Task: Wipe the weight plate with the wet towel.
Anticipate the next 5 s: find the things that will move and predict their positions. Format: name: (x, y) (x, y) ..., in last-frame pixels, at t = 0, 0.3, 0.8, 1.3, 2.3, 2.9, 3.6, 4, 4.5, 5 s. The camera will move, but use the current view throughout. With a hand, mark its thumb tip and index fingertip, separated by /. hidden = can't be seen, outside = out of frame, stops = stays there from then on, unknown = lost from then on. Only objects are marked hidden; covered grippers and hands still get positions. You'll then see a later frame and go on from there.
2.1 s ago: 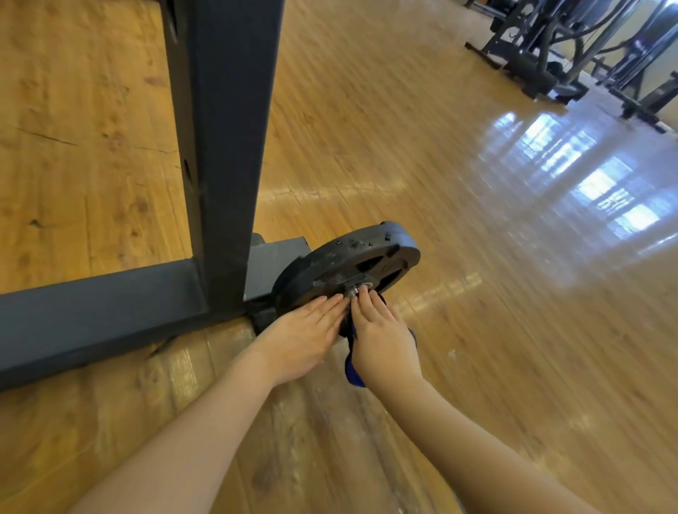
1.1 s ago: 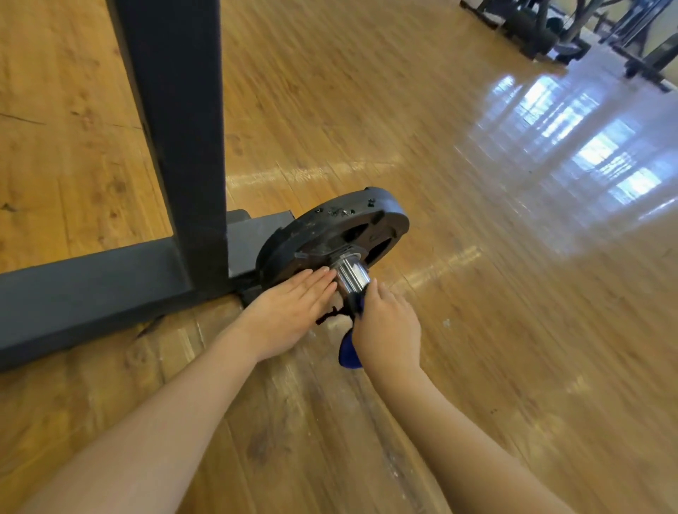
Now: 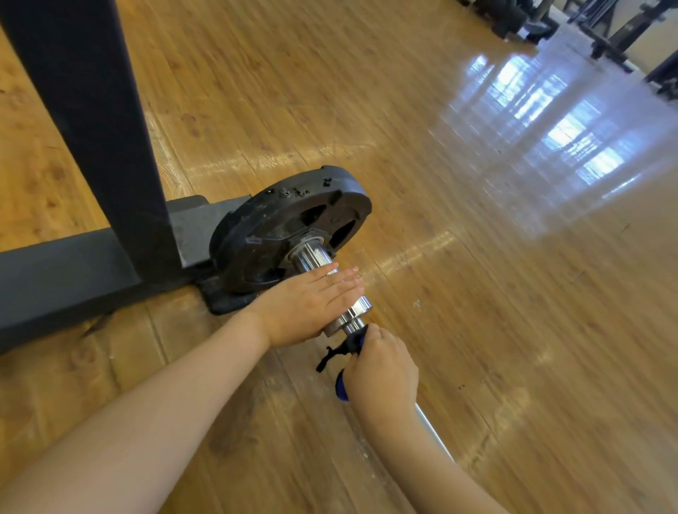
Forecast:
blue and black towel: (347, 360) (349, 364) (310, 326) (313, 316) (302, 305) (288, 306) (285, 303) (300, 320) (303, 308) (310, 316)
left hand: (313, 322)/(351, 283) (311, 306)/(352, 270) (289, 281)/(313, 251) (283, 278)/(309, 239) (243, 294)/(280, 267) (246, 291)/(283, 260) (240, 291)/(277, 264) (239, 291)/(276, 260) (241, 292)/(274, 261) (250, 291)/(283, 263)
right hand: (366, 347)/(363, 338) (357, 370)/(366, 327) (326, 277)/(335, 255) (331, 290)/(335, 262) (313, 284)/(333, 250) (311, 258)/(331, 242) (300, 252)/(312, 248) (317, 274)/(330, 266) (319, 328)/(337, 285) (328, 343)/(333, 308)

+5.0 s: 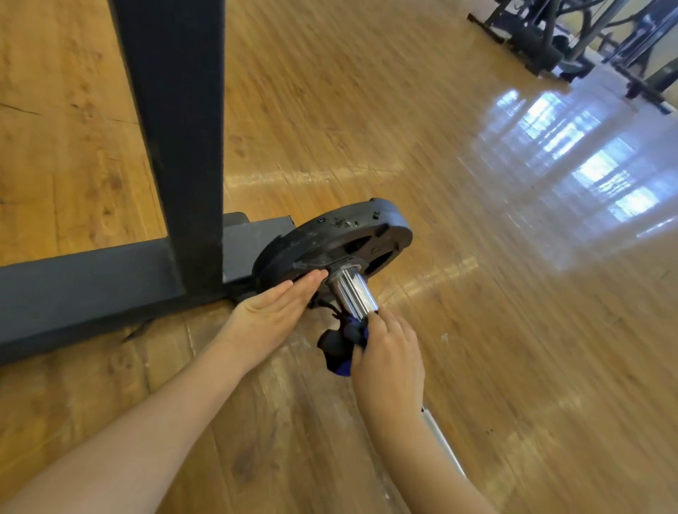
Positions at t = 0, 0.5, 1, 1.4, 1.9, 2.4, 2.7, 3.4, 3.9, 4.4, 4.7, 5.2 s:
blue and black towel: (342, 343) (391, 410) (385, 406) (348, 348) (378, 322) (363, 362) (352, 363) (347, 324) (324, 302) (336, 309) (344, 319) (341, 310)
left hand: (287, 313)/(321, 288) (286, 313)/(325, 288) (290, 312)/(325, 286) (297, 319)/(325, 283) (349, 304)/(364, 287) (342, 304)/(370, 282) (352, 301)/(376, 282) (317, 315)/(337, 287) (286, 332)/(306, 301) (300, 330)/(322, 297) (299, 324)/(328, 290) (322, 270)/(324, 197)
right hand: (358, 372)/(366, 337) (386, 432)/(397, 404) (389, 425)/(397, 400) (378, 305)/(379, 315) (366, 345)/(391, 311) (385, 367)/(399, 310) (366, 394)/(386, 322) (376, 291)/(371, 268) (335, 282)/(356, 271) (349, 311)/(367, 295) (352, 311)/(368, 283) (350, 315)/(363, 287)

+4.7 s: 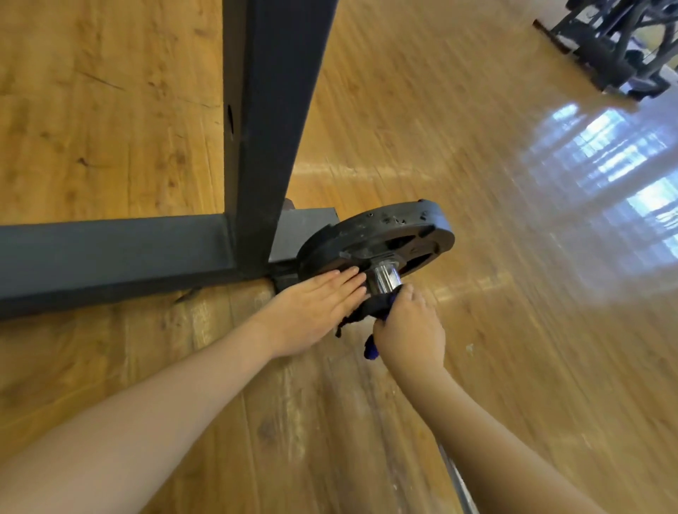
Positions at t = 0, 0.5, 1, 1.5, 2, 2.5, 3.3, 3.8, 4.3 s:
blue and black towel: (377, 313) (375, 304) (368, 309) (369, 298) (369, 305) (371, 307) (371, 298) (377, 320) (454, 172)
left hand: (337, 311)/(369, 282) (367, 263)/(380, 193) (364, 265)/(388, 192) (378, 231)/(409, 178) (381, 225)/(414, 183) (371, 226)/(413, 185) (355, 242)/(379, 214) (343, 264)/(382, 217) (359, 246)/(401, 201)
right hand: (386, 306)/(404, 281) (384, 309)/(399, 285) (391, 304)/(402, 263) (390, 299)/(410, 258) (387, 304)/(402, 277) (383, 305)/(399, 286) (381, 298)/(394, 289) (398, 353)/(391, 301) (477, 168)/(461, 137)

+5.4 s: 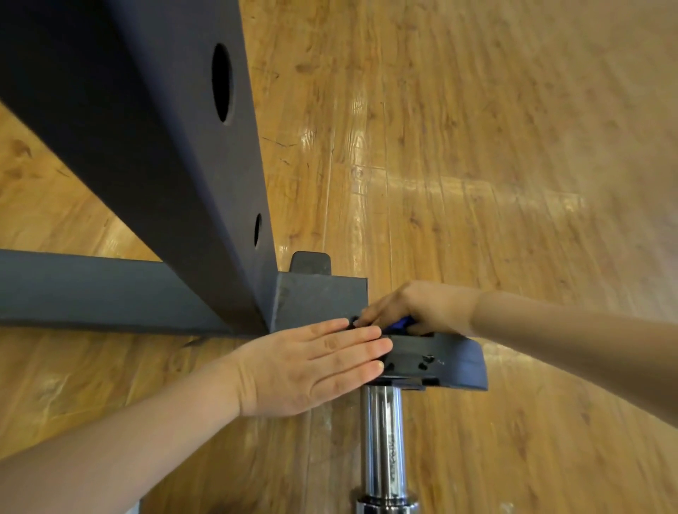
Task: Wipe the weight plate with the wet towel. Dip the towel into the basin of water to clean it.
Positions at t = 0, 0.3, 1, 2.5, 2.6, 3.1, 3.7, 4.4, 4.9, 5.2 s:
blue and black towel: (398, 324) (416, 310) (366, 316) (449, 439) (442, 439) (363, 413) outside hidden outside outside
left hand: (341, 359)/(385, 346) (340, 357)/(382, 344) (345, 359)/(385, 347) (326, 392)/(382, 355) (316, 395)/(374, 354) (281, 402)/(345, 335) outside unknown
right hand: (403, 330)/(364, 332) (440, 306)/(397, 311) (392, 333)/(366, 331) (449, 478)/(439, 391) (450, 466)/(443, 378) (362, 427)/(355, 351) outside unknown

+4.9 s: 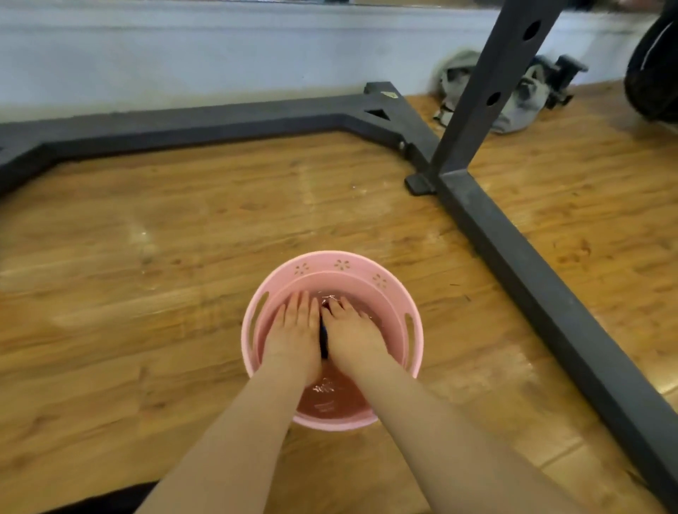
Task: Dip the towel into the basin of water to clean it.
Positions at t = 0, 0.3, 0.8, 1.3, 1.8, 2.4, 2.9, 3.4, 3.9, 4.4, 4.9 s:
blue and black towel: (324, 334) (332, 342) (359, 319) (346, 330) (350, 320) (338, 329) (337, 320) (334, 321) (346, 324) (347, 332) (336, 331)
left hand: (325, 345)/(314, 290) (326, 351)/(326, 302) (355, 327)/(357, 273) (349, 302)/(361, 310) (348, 318)/(365, 291) (339, 326)/(344, 313) (351, 305)/(352, 302) (340, 305)/(350, 291) (349, 309)/(350, 301) (368, 304)/(372, 308) (343, 317)/(339, 304)
right hand: (330, 331)/(322, 297) (341, 343)/(336, 308) (367, 329)/(345, 314) (381, 312)/(402, 260) (382, 310)/(405, 261) (364, 312)/(402, 263) (353, 316)/(391, 266) (369, 309)/(399, 261) (352, 323)/(386, 264) (346, 325)/(385, 265) (343, 327)/(384, 266)

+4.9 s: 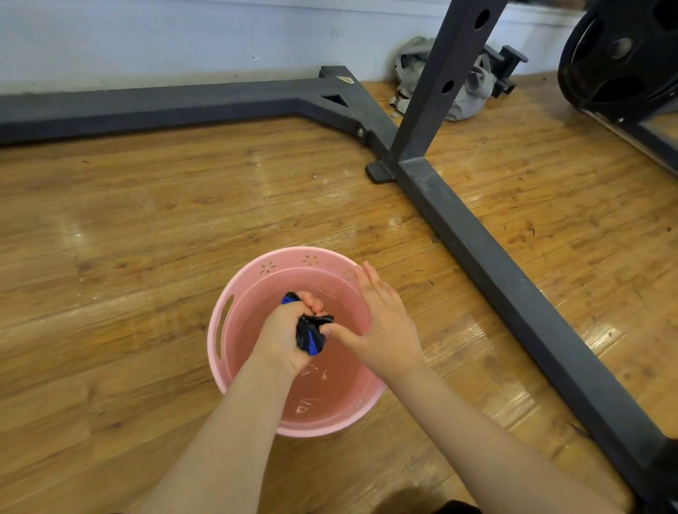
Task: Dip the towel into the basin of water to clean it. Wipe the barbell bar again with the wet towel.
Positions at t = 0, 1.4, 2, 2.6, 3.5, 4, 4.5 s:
blue and black towel: (308, 330) (322, 338) (317, 334) (304, 330) (493, 362) outside outside
left hand: (314, 314)/(310, 302) (335, 292)/(332, 313) (302, 268)/(315, 310) (292, 283)/(292, 305) (515, 341)/(506, 349) outside outside
right hand: (316, 326)/(353, 259) (319, 348)/(339, 263) (310, 349)/(339, 262) (324, 316)/(344, 262) (461, 385)/(487, 334) outside outside

